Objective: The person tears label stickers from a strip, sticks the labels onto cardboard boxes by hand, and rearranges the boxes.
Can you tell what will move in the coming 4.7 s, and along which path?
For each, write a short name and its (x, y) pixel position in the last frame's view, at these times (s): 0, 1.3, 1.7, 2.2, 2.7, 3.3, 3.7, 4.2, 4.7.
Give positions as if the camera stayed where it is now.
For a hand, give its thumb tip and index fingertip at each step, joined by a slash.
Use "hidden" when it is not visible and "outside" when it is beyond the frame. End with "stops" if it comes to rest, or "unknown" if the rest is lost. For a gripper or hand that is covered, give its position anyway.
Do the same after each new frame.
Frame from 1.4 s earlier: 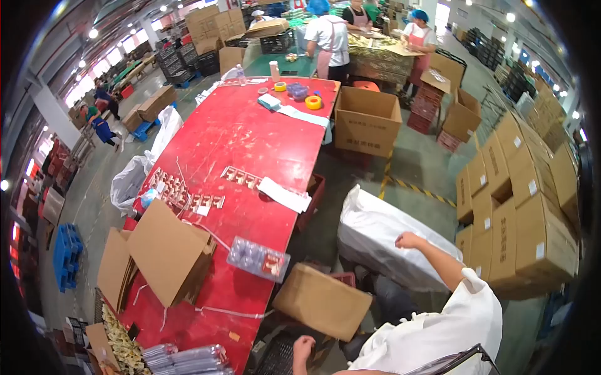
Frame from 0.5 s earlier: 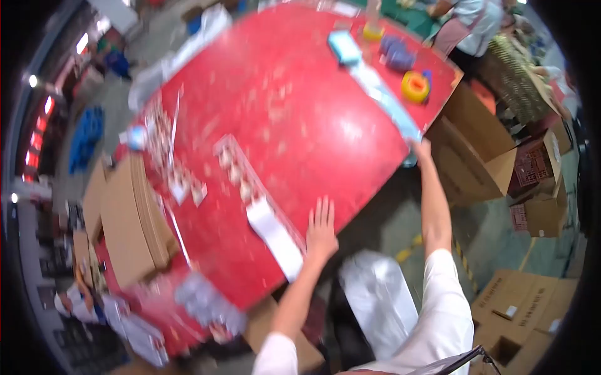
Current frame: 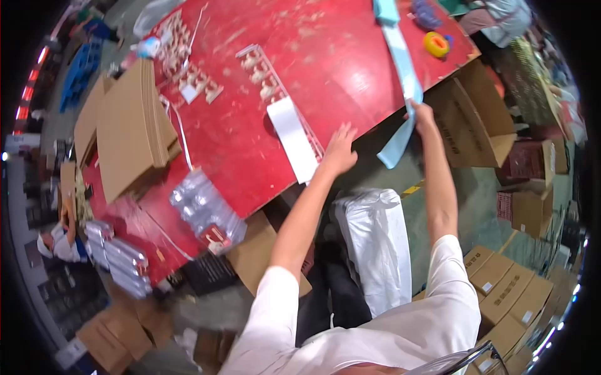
folded stack of blue-backed labels: (386, 11) (386, 20) (383, 12) (337, 23) (328, 22) (328, 11) (315, 28) (309, 33) (311, 32)
left hand: (353, 153)/(354, 130) (381, 88)/(373, 81) (384, 85)/(383, 84) (362, 176)/(359, 168) (328, 67)/(331, 50) (319, 14)/(318, 6) (289, 32)/(290, 30) (343, 58)/(348, 56) (346, 61)/(345, 59)
right hand: (409, 99)/(408, 106) (391, 43)/(389, 37) (403, 26)/(400, 20) (345, 33)/(342, 29) (330, 103)/(351, 99) (362, 115)/(362, 109) (413, 127)/(414, 116) (348, 73)/(355, 63) (351, 62)/(350, 64)

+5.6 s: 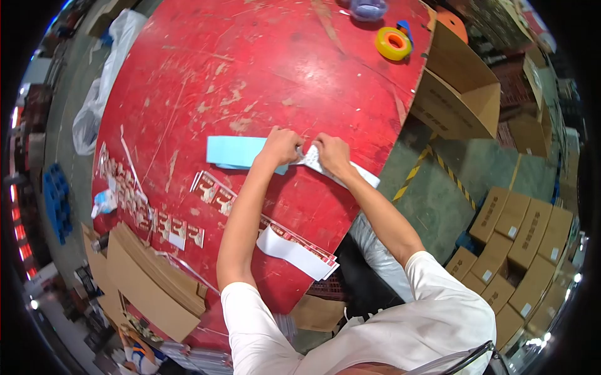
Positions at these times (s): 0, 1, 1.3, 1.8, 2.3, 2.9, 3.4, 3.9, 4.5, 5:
folded stack of blue-backed labels: (241, 153) (242, 166) (242, 166) (242, 166) (242, 166) (242, 166) (242, 166) (242, 166) (242, 166) hidden
torn length of blue-backed label strip: (336, 170) outside outside outside outside outside outside outside outside outside
left hand: (298, 157)/(297, 151) outside outside outside outside outside outside outside outside outside
right hand: (316, 142)/(318, 142) outside outside outside outside outside outside outside outside outside

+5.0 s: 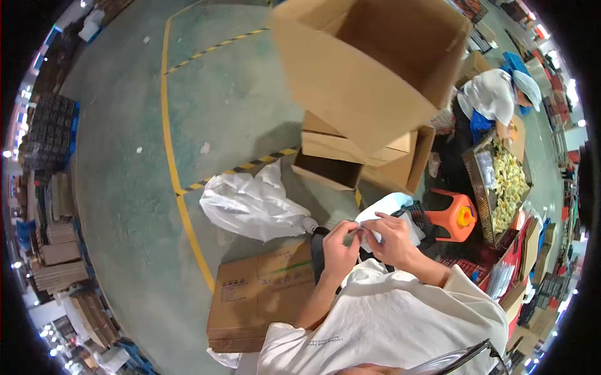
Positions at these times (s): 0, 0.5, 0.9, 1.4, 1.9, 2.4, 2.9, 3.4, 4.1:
torn length of blue-backed label strip: (383, 208) (240, 107) (218, 23) outside outside (326, 2) (383, 6) (413, 32) (433, 17)
large open cardboard box: (371, 61) (371, 61) (371, 61) (371, 61) (370, 95) (374, 70) (355, 28) (375, 41) (372, 36)
left hand: (359, 233)/(358, 227) (175, 130)/(174, 132) (182, 27)/(183, 30) outside outside outside/(331, 0) (384, 5)/(388, 6) (415, 32)/(416, 34) (437, 20)/(437, 21)
right hand: (367, 233)/(366, 228) (174, 127)/(170, 119) (181, 24)/(183, 20) outside (294, 21)/(302, 18) (298, 2)/outside outside (381, 1)/outside outside

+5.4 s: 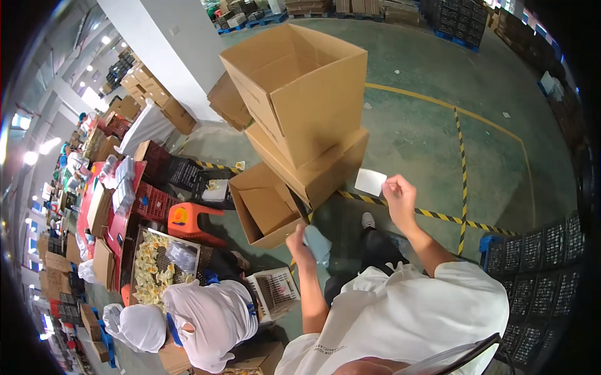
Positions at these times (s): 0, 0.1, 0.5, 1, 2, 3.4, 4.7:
torn length of blue-backed label strip: (316, 246) (342, 242) (379, 177) (383, 128) (361, 106) (348, 75) (324, 135)
large open cardboard box: (296, 89) (296, 89) (296, 89) (296, 89) (306, 78) (302, 60) (301, 76)
white printed label sticker: (370, 182) (364, 184) (372, 133) (385, 81) (390, 75) (395, 81) (387, 137)
left hand: (301, 226)/(308, 236) (335, 218)/(334, 232) (368, 162)/(364, 155) (379, 130)/(368, 119) (339, 95)/(323, 71) (353, 69)/(347, 72) (349, 91)/(340, 89)
right hand: (384, 187)/(385, 188) (379, 189)/(381, 187) (382, 167)/(381, 157) (385, 101)/(387, 97) (386, 94)/(389, 91) (396, 82)/(396, 81) (389, 136)/(387, 133)

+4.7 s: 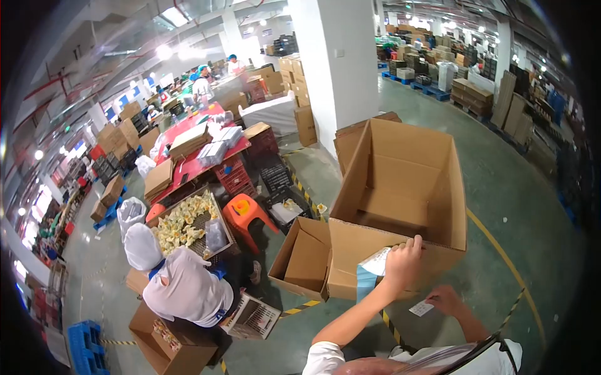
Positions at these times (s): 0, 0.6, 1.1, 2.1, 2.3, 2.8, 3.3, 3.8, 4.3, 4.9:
torn length of blue-backed label strip: (370, 272) (400, 306) (398, 303) (402, 300) (412, 293) (430, 308) (413, 327) (411, 333) (418, 336) (403, 297)
large open cardboard box: (399, 202) (420, 236) (419, 228) (419, 228) (419, 228) (419, 228) (419, 228) (419, 228) (419, 228) (436, 215)
white printed label sticker: (422, 307) (433, 287) (435, 275) (436, 264) (444, 271) (444, 271) (444, 271) (444, 271) (444, 271) (436, 259)
white printed label sticker: hidden hidden hidden hidden hidden hidden hidden hidden (428, 343) (488, 332)
left hand: (424, 250)/(418, 243) (405, 287)/(396, 251) (420, 274)/(417, 237) (420, 263)/(415, 233) (417, 268)/(401, 248) (429, 324)/(431, 293) (418, 336)/(423, 317) (412, 336)/(411, 329) (411, 342)/(407, 345) (409, 246)/(410, 238)
right hand: (428, 304)/(429, 300) (439, 286)/(443, 287) (438, 272)/(440, 273) (444, 267)/(450, 271) (415, 312)/(422, 300) (426, 326)/(419, 320) (415, 332)/(411, 334) (425, 332)/(428, 322) (442, 337)/(446, 337) (498, 330)/(501, 329)

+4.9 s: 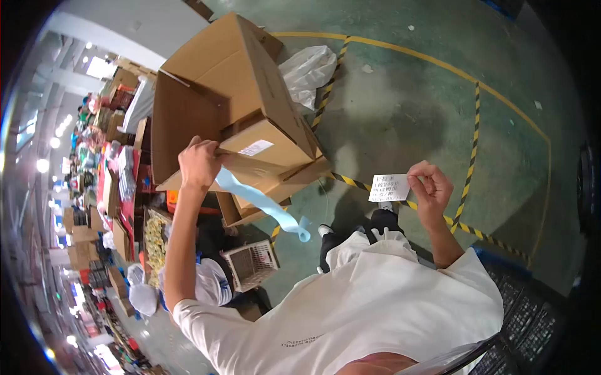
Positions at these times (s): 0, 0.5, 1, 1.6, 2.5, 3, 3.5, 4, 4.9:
torn length of blue-backed label strip: (258, 200) (379, 124) (412, 163) (365, 199) (293, 184) (257, 183) (251, 185) (246, 205) (260, 177)
large open cardboard box: (230, 108) (347, 77) (390, 90) (390, 143) (387, 147) stops
large open cardboard box: (282, 183) (282, 183) (282, 183) (282, 183) (255, 123) (235, 122) (243, 125) (237, 134) (243, 131)
white printed label sticker: (255, 147) (408, 56) (430, 118) hidden hidden hidden hidden hidden hidden
white printed label sticker: (390, 187) (497, 185) (504, 209) (483, 238) (432, 177) (371, 174) (320, 176) (302, 184) (293, 203)
left hand: (223, 157)/(215, 152) (378, 54)/(362, 40) (423, 111)/(421, 112) (403, 189)/(403, 191) (248, 165)/(246, 167) (218, 183)/(212, 182) (227, 182)/(228, 171) (265, 191)/(254, 176) (265, 163)/(265, 162)
right hand: (408, 178)/(413, 176) (512, 188)/(513, 186) (518, 212)/(517, 212) (496, 234)/(496, 236) (448, 172)/(448, 172) (385, 165)/(385, 164) (329, 168)/(330, 167) (309, 174)/(311, 173) (298, 197)/(301, 195)

